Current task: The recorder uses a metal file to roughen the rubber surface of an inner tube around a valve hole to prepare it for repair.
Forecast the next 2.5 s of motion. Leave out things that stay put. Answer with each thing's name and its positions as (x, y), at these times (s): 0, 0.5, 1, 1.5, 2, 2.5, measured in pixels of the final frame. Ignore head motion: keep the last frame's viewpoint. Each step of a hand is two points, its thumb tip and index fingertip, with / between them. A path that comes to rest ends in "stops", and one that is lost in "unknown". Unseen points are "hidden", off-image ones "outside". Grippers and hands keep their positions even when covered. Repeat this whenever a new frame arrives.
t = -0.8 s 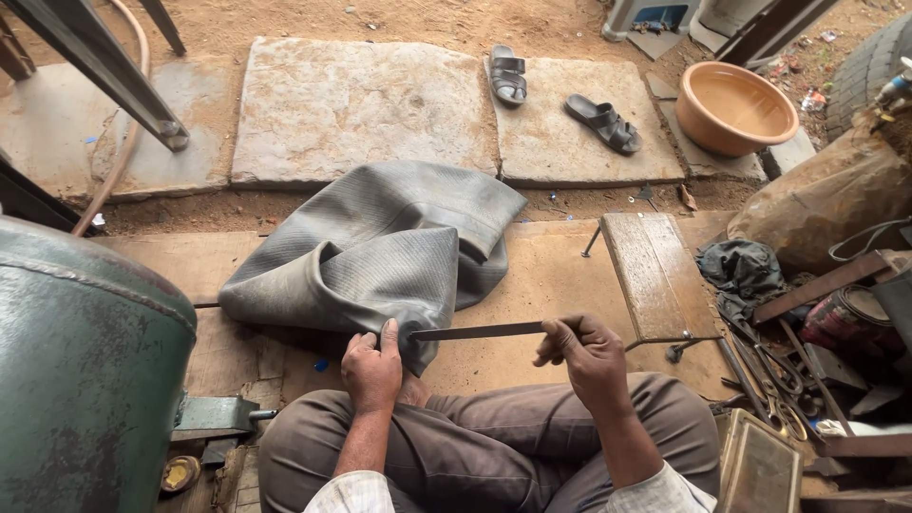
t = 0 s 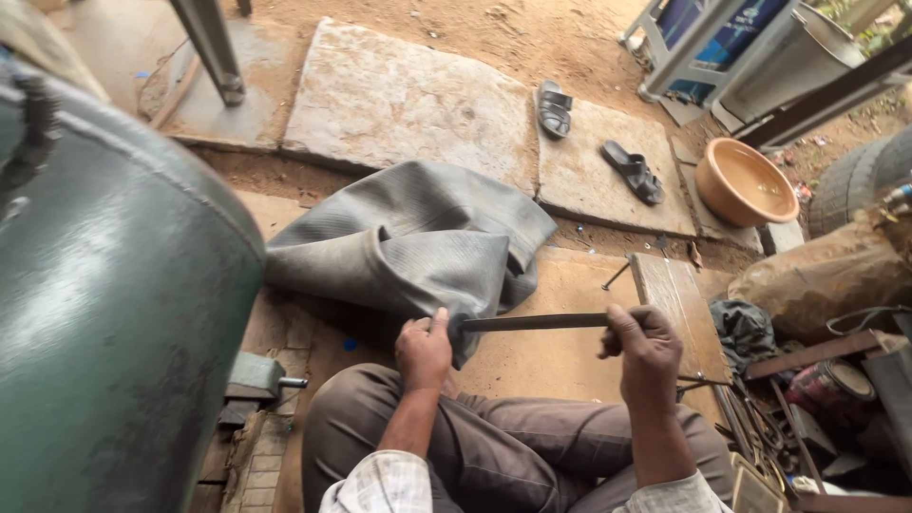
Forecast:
long metal file: (542, 322) (544, 318) (542, 320) (538, 331) (541, 333) (543, 342)
left hand: (443, 309)/(441, 321) (444, 308)/(449, 325) (443, 311)/(443, 324) (443, 315)/(432, 341) (440, 313)/(423, 344) (435, 306)/(420, 345)
right hand: (614, 313)/(611, 318) (626, 316)/(615, 298) (618, 303)/(616, 306) (610, 339)/(599, 321) (617, 325)/(604, 322) (612, 335)/(603, 331)

